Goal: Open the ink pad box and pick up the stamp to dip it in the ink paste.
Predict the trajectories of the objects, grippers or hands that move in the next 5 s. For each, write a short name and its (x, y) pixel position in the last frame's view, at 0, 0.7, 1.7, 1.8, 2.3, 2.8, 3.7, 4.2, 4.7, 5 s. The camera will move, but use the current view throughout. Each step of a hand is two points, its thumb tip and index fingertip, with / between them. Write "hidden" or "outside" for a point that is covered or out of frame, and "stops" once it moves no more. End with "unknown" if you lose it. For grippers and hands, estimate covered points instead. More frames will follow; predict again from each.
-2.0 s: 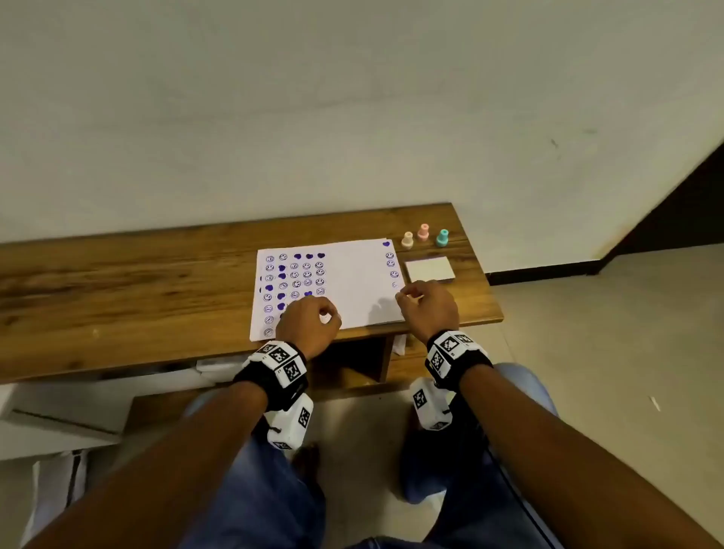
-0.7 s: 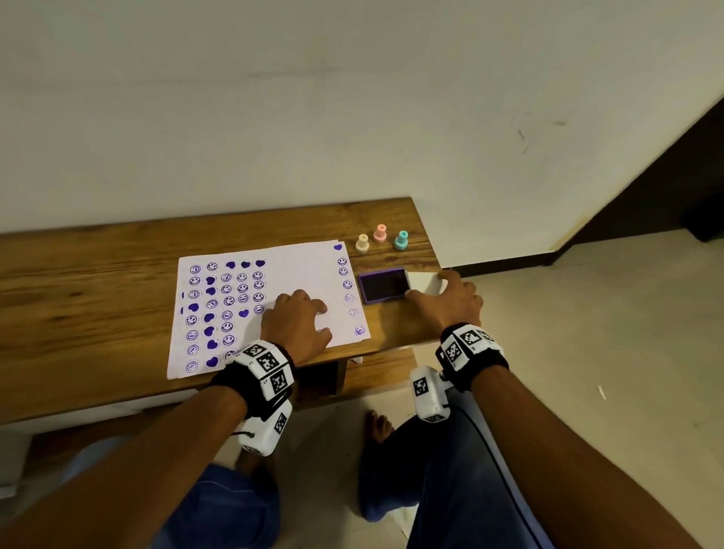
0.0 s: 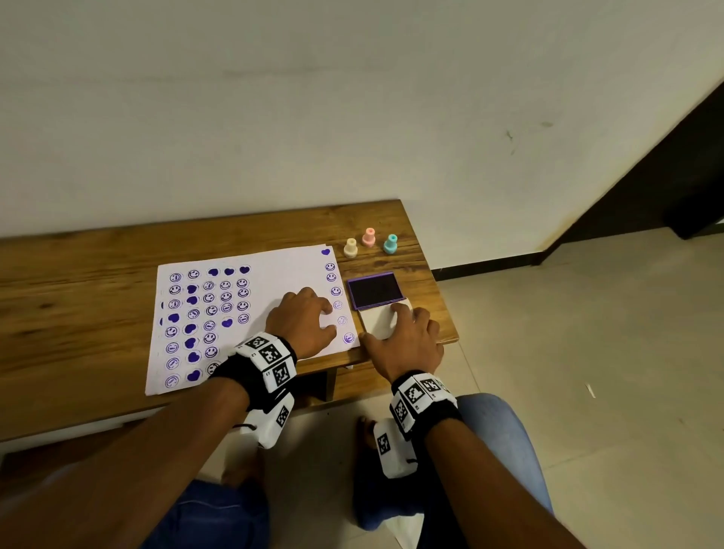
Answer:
cream stamp: (351, 247) (351, 247) (340, 265) (341, 266) (357, 266) (399, 255) (385, 267) (379, 281) stops
cream stamp cap: hidden hidden (335, 268) (335, 268) (352, 266) (337, 268) (354, 256) stops
left hand: (337, 324)/(329, 307) (320, 304)/(319, 287) (345, 272)/(335, 255) (346, 271)/(337, 255) (357, 273)/(353, 255) (343, 278)/(344, 260) (360, 256)/(356, 241) (361, 303)/(361, 264) stops
right hand: (361, 332)/(395, 306) (356, 246)/(364, 240) (346, 255)/(346, 263) (348, 257)/(348, 264) (364, 258)/(365, 264) (398, 255)/(399, 254) (383, 261)/(389, 255) (377, 277)/(381, 273) stops

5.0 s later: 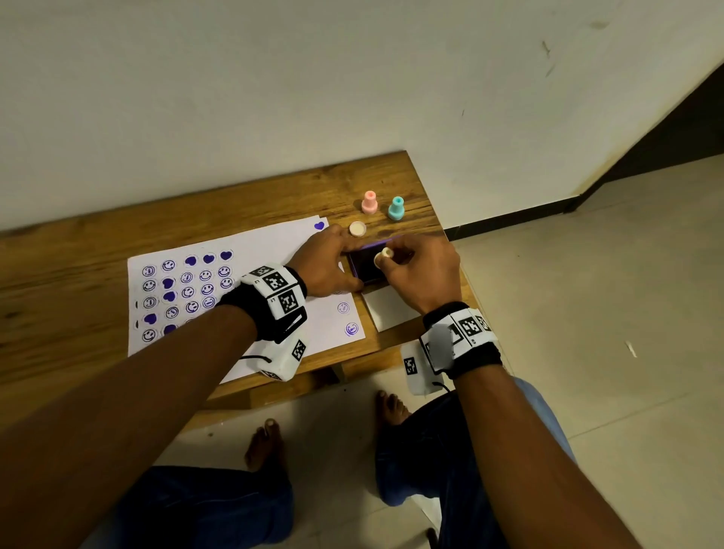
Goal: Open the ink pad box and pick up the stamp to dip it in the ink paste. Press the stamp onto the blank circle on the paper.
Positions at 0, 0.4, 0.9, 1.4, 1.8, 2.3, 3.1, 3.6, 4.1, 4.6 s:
cream stamp: (384, 257) (384, 254) (379, 256) (376, 261) (382, 249) (302, 305) (246, 332) (233, 333) (209, 334) (205, 334)
left hand: (362, 286)/(365, 243) (363, 288)/(363, 244) (364, 288)/(361, 249) (363, 286)/(357, 251) (347, 273)/(339, 236) (227, 311)/(226, 284) (192, 329)/(191, 301) (199, 365)/(193, 299) (194, 376)/(192, 311) (191, 377)/(192, 314)
right hand: (380, 252)/(387, 245) (382, 250)/(385, 242) (382, 252)/(391, 257) (375, 257)/(384, 259) (386, 247)/(385, 246) (287, 331)/(289, 297) (231, 365)/(260, 311) (219, 331)/(240, 313) (199, 331)/(209, 337) (191, 337)/(201, 339)

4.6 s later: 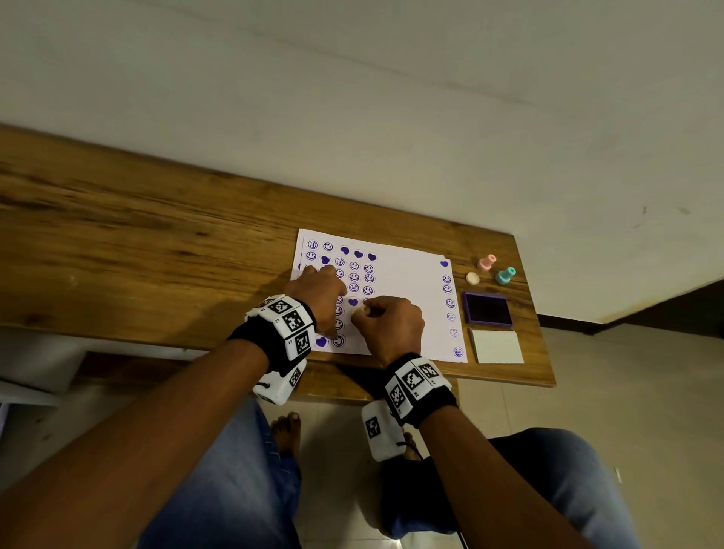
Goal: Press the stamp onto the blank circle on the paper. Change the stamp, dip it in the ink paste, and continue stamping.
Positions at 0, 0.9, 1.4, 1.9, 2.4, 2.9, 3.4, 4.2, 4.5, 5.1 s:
cream stamp: (365, 310) (358, 304) (359, 305) (422, 321) (436, 320) (474, 321) (520, 299) (510, 290) (467, 312) (460, 311)
cream stamp cap: (473, 278) (473, 278) (473, 278) (473, 278) (473, 278) (473, 278) (473, 278) (465, 273) (435, 330) (439, 335)
left hand: (336, 340)/(342, 291) (338, 339)/(342, 295) (336, 341)/(342, 295) (339, 337)/(344, 286) (346, 328)/(343, 283) (379, 297)/(373, 279) (466, 284)/(469, 272) (466, 282)/(475, 270) (446, 340)/(443, 317) (452, 345)/(429, 334)
right hand: (356, 308)/(358, 313) (347, 305)/(360, 303) (348, 305)/(360, 309) (422, 316)/(427, 317) (439, 314)/(445, 313) (472, 316)/(474, 318) (524, 291)/(521, 288) (513, 283)/(513, 277) (470, 307)/(469, 299) (470, 307)/(466, 298)

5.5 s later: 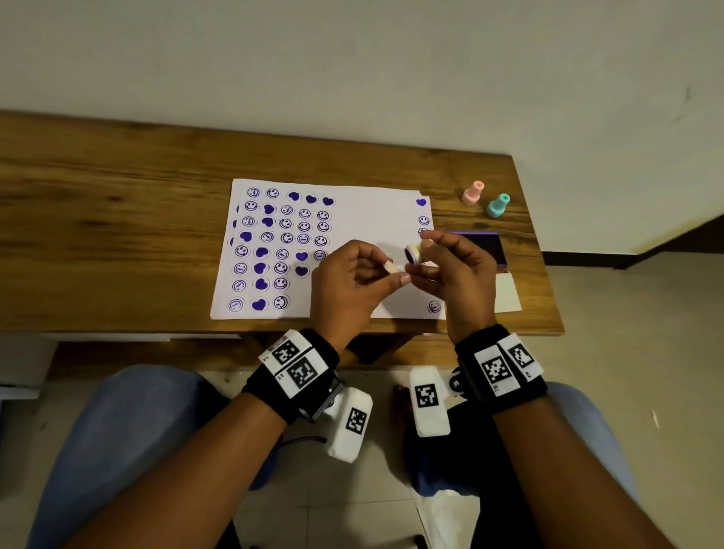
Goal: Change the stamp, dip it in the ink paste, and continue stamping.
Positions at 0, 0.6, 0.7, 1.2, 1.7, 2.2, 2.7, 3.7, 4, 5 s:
cream stamp: (417, 252) (402, 257) (402, 257) (398, 256) (423, 255) (467, 203) (460, 212) stops
teal stamp: (498, 205) (498, 205) (498, 205) (498, 205) (498, 205) hidden hidden (432, 252) (415, 259) (492, 237)
teal stamp cap: hidden hidden hidden hidden hidden hidden hidden (424, 254) (408, 259) (383, 249)
left hand: (405, 277)/(383, 263) (406, 276)/(381, 255) (405, 276)/(383, 257) (398, 273)/(381, 259) (406, 274)/(385, 246) (395, 302)/(392, 277) (396, 300)/(391, 275) (419, 274)/(405, 233) (413, 272)/(402, 239) (386, 258)/(382, 236)
right hand: (427, 245)/(422, 235) (409, 252)/(405, 242) (408, 252)/(404, 242) (399, 255)/(399, 248) (424, 248)/(430, 234) (461, 201)/(471, 194) (472, 185)/(486, 184) (445, 246)/(437, 248) (428, 249)/(419, 250) (505, 229)/(506, 227)

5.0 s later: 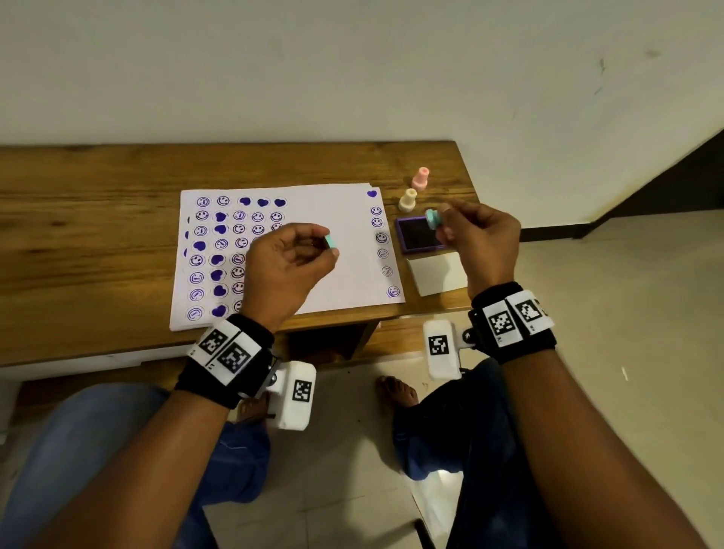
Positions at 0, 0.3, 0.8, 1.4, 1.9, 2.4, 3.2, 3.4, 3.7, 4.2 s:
teal stamp: (434, 218) (452, 208) (446, 213) (448, 213) (433, 205) (477, 179) (458, 189) (447, 204) (434, 216) (432, 221)
teal stamp cap: (329, 242) (357, 219) (396, 173) (396, 180) stops
left hand: (333, 250)/(326, 229) (362, 227)/(359, 203) (395, 182)/(398, 164) (391, 172)/(390, 159) (411, 252)/(405, 213) (412, 253)/(407, 216) (413, 253)/(407, 223) stops
right hand: (442, 209)/(443, 207) (452, 200)/(457, 198) (445, 208)/(446, 207) (445, 207)/(448, 207) (441, 202)/(437, 201) (487, 184)/(459, 182) (469, 188)/(451, 194) (454, 197)/(454, 202) (427, 211)/(434, 209) (425, 217)/(434, 213)

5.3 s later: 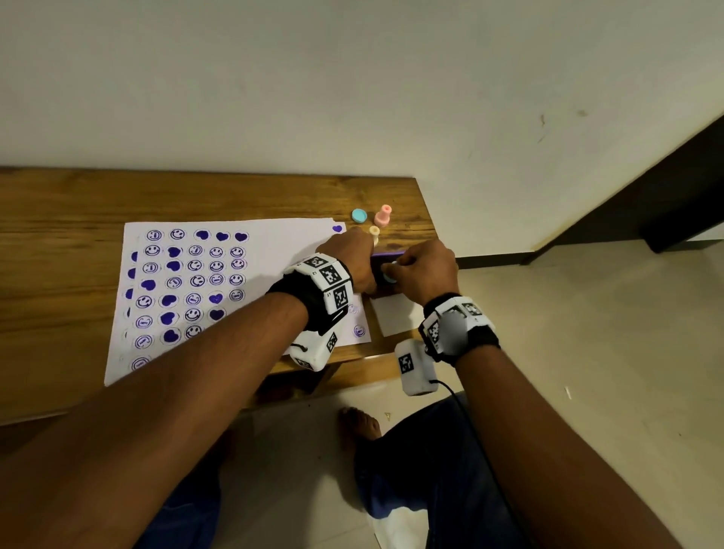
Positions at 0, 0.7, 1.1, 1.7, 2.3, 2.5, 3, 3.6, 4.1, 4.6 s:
teal stamp: (390, 273) (415, 241) (369, 272) (243, 325) (221, 320) (220, 321) (216, 321) (236, 316) (318, 287) (402, 271)
left hand: (376, 291)/(366, 260) (323, 272)/(321, 253) (232, 279)/(235, 264) (171, 319)/(160, 291) (182, 322)/(172, 278) (181, 327)/(175, 284) (178, 331)/(173, 284) (180, 338)/(172, 293) (171, 309)/(167, 282) (282, 313)/(285, 291)
right hand: (386, 266)/(396, 270) (426, 242)/(407, 242) (371, 280)/(336, 265) (225, 319)/(249, 313) (196, 313)/(222, 313) (196, 314)/(218, 315) (194, 312)/(215, 325) (213, 308)/(239, 302) (312, 272)/(328, 277) (398, 256)/(406, 262)

